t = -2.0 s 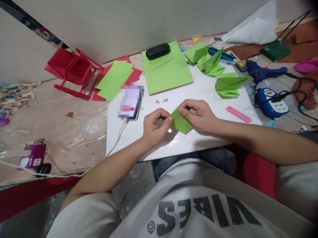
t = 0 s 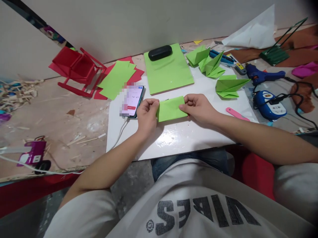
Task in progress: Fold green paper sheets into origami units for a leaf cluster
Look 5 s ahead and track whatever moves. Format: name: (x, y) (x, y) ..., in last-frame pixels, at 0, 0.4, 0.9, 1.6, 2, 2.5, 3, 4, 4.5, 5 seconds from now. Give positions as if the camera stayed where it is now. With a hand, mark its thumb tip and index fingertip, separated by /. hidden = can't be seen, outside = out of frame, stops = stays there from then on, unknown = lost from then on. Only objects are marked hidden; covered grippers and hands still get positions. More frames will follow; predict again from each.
folded green paper sheet: (172, 109) (177, 107) (175, 103) (166, 102) (166, 103) (167, 101) (165, 102) (164, 106) (178, 109) (174, 104)
left hand: (159, 100)/(155, 103) (184, 124)/(167, 95) (179, 119)/(170, 101) (166, 101)/(163, 97) (165, 101)/(161, 95) unknown
right hand: (172, 108)/(185, 107) (176, 106)/(184, 107) (182, 94)/(181, 99) (181, 104)/(180, 86) (180, 105)/(178, 88) (180, 98)/(181, 93) (188, 93)/(187, 103) (186, 108)/(179, 109) (186, 103)/(184, 89) (190, 110)/(186, 93)

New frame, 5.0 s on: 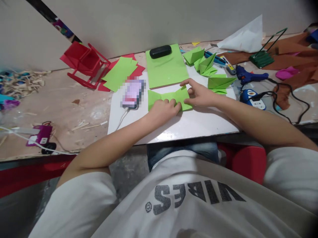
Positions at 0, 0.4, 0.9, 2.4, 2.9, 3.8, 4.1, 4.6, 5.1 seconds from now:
left hand: (171, 110)/(177, 107) (180, 113)/(183, 107) (181, 115)/(184, 110) (181, 117)/(187, 108) (181, 118)/(188, 108) (181, 119)/(184, 110) (181, 119)/(185, 111) (181, 118)/(184, 112) (181, 118)/(179, 108)
right hand: (184, 104)/(181, 88) (188, 96)/(189, 90) (189, 106)/(184, 96) (187, 106)/(181, 89) (190, 106)/(182, 89) (190, 108)/(180, 93) (190, 108)/(178, 94) (186, 109)/(178, 92) (182, 108)/(177, 92)

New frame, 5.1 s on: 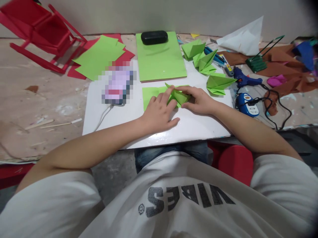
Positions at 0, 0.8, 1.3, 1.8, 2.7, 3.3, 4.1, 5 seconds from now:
left hand: (176, 118)/(173, 106) (176, 113)/(175, 93) (174, 111)/(171, 99) (174, 109)/(170, 98) (174, 112)/(171, 103) (175, 114)/(174, 103) (176, 116)/(176, 103) (182, 132)/(183, 116)
right hand: (179, 107)/(173, 88) (179, 107)/(169, 85) (177, 106)/(172, 84) (176, 105)/(172, 96) (175, 102)/(172, 93) (178, 96)/(172, 89) (179, 103)/(175, 89) (178, 101)/(180, 95)

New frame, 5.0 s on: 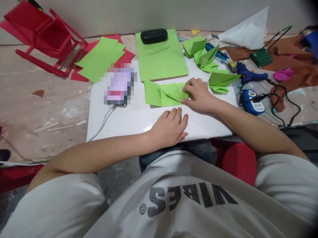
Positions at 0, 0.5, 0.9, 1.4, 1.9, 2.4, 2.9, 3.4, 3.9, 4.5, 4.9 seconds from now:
folded green paper sheet: (166, 95) (168, 103) (167, 102) (167, 101) (167, 100) (166, 97) (166, 97) (167, 97) (166, 100) (171, 93) (171, 103)
left hand: (184, 132)/(186, 115) (188, 138)/(188, 122) (186, 143)/(191, 121) (185, 143)/(189, 118) (186, 145)/(189, 117) (185, 134)/(178, 110) (184, 134)/(179, 109) (183, 133)/(181, 110) (174, 107)/(175, 101) (170, 100)/(168, 95) (163, 102)/(162, 103)
right hand: (180, 100)/(181, 94) (184, 106)/(186, 106) (184, 107)/(184, 104) (183, 107)/(180, 99) (180, 101)/(179, 91) (177, 94)/(185, 93) (180, 97)/(186, 93) (193, 98)/(191, 96) (189, 105)/(192, 104) (175, 105)/(181, 106) (183, 95)/(174, 97)

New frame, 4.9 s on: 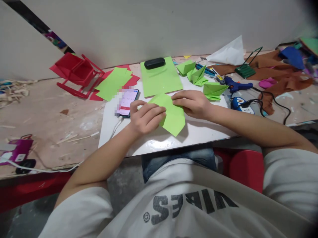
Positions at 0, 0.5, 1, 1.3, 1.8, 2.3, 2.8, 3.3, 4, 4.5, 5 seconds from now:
folded green paper sheet: (169, 113) (168, 113) (166, 109) (166, 108) (166, 108) (167, 108) (169, 109) (164, 107) stops
left hand: (162, 113)/(162, 114) (166, 127)/(173, 120) (173, 122)/(175, 121) (170, 118)/(172, 118) (170, 119)/(171, 117) (168, 118)/(167, 115) (169, 123)/(170, 121) (170, 124)/(173, 121) (171, 123)/(174, 122) stops
right hand: (178, 106)/(172, 108) (181, 120)/(180, 118) (179, 122)/(183, 121) (179, 118)/(183, 120) (177, 121)/(182, 119) (178, 121)/(182, 119) (180, 122)/(182, 120) (180, 113)/(178, 113) stops

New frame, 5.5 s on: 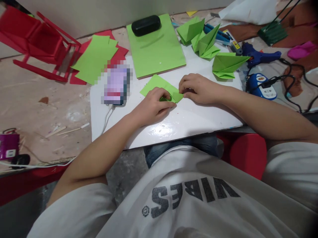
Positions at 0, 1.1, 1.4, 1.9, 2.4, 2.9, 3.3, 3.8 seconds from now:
folded green paper sheet: (162, 88) (163, 88) (162, 88) (160, 88) (159, 88) (161, 92) (163, 94) (164, 95)
left hand: (170, 106)/(176, 107) (168, 108)/(171, 106) (167, 107)/(168, 106) (166, 107)/(172, 104) (171, 107)/(175, 105) (175, 111)/(178, 106) stops
right hand: (183, 95)/(179, 96) (183, 96)/(175, 96) (177, 106)/(167, 102) (177, 103)/(176, 103) (176, 103)/(178, 103) (182, 98)/(177, 93) stops

